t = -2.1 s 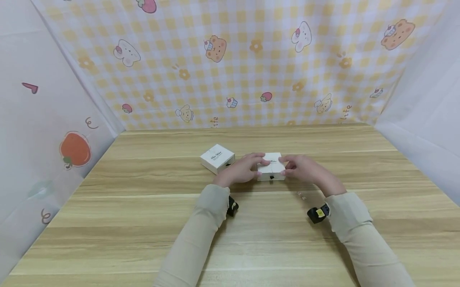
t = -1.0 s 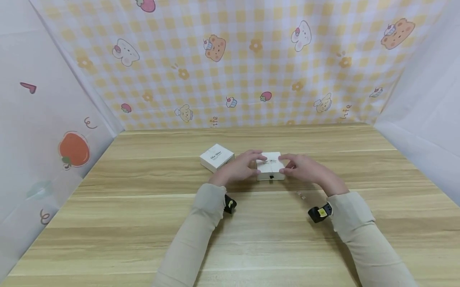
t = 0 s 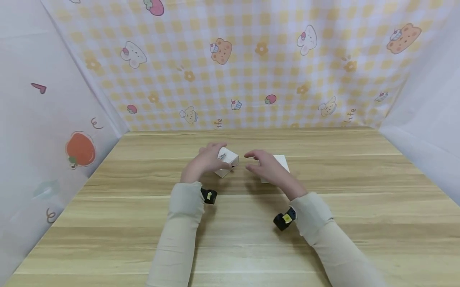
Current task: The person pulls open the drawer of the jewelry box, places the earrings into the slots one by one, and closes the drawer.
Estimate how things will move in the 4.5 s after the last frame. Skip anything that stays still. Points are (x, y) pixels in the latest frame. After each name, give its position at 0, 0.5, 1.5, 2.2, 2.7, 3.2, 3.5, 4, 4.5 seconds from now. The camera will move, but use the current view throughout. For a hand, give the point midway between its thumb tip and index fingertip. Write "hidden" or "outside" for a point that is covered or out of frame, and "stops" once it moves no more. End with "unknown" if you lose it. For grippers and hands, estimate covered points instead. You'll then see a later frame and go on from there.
white drawer-style jewelry box: (226, 160) (223, 160) (224, 163) (225, 168) (228, 173) (230, 181) (233, 186) (237, 192) (239, 196)
left hand: (227, 155) (217, 157) (217, 166) (218, 174) (220, 183) (223, 194) (227, 201) (232, 205) (233, 206)
right hand: (243, 161) (231, 162) (233, 167) (236, 172) (239, 177) (244, 183) (247, 187) (251, 191) (252, 192)

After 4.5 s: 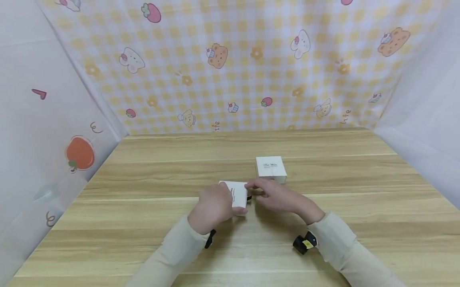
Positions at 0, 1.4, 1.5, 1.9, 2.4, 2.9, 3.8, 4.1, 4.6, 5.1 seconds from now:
white drawer-style jewelry box: (235, 196) (242, 202) (242, 202) (242, 203) (244, 202) (245, 203) stops
left hand: (230, 206) (230, 211) (230, 211) (230, 211) (241, 205) (252, 203) stops
right hand: (248, 193) (255, 196) (255, 196) (255, 194) (258, 194) (257, 202) (258, 205) (260, 205) (261, 205) (264, 205)

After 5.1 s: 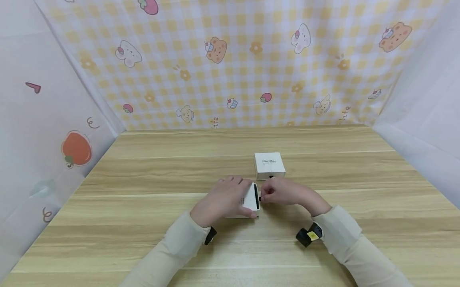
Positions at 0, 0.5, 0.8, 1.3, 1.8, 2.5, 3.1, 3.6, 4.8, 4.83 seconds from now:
white drawer-style jewelry box: (246, 200) (247, 200) (248, 200) (249, 200) (252, 200) (256, 199) (257, 199) (258, 199) hidden hidden
right hand: (262, 202) (266, 202) (268, 202) (273, 201) (279, 200) (289, 199) (292, 200) (293, 201) (289, 189) (289, 188)

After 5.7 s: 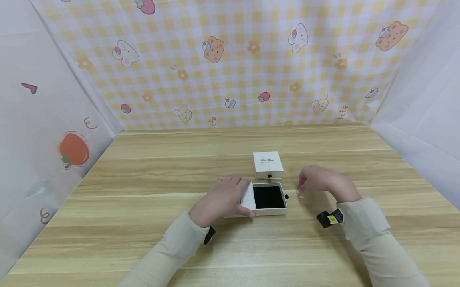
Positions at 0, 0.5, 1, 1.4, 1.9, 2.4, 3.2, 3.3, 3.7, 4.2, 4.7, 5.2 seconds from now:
small stud earring: (298, 192) (298, 191) (298, 190) (296, 185) (290, 182) (279, 182) (266, 187) (266, 187) (265, 186) (264, 183) stops
left hand: (250, 200) (250, 200) (250, 200) (250, 200) (250, 198) (258, 182) (264, 187) (264, 187) (262, 188) stops
right hand: (299, 192) (299, 195) (299, 193) (296, 187) (292, 183) (279, 183) (267, 188) (267, 188) (265, 187) (263, 182) stops

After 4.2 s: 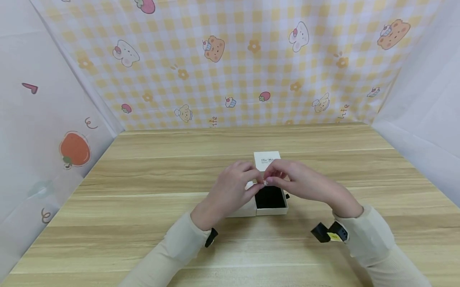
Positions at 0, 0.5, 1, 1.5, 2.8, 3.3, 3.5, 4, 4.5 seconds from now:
small stud earring: (264, 183) (263, 183) (263, 183) (263, 183) (267, 186) (265, 191) stops
left hand: (260, 187) (259, 186) (260, 186) (260, 185) (256, 196) stops
right hand: (263, 182) (262, 184) (261, 185) (261, 185) (266, 189) (263, 194) stops

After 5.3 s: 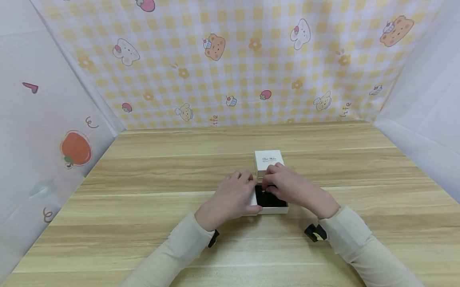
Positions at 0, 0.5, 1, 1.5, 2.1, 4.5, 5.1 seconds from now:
small stud earring: hidden hidden hidden hidden (303, 195) hidden (284, 185)
left hand: (257, 197) (257, 198) (257, 198) (257, 198) (257, 198) (258, 197) (263, 190)
right hand: (264, 191) (264, 194) (264, 196) (270, 191) (292, 189) unknown

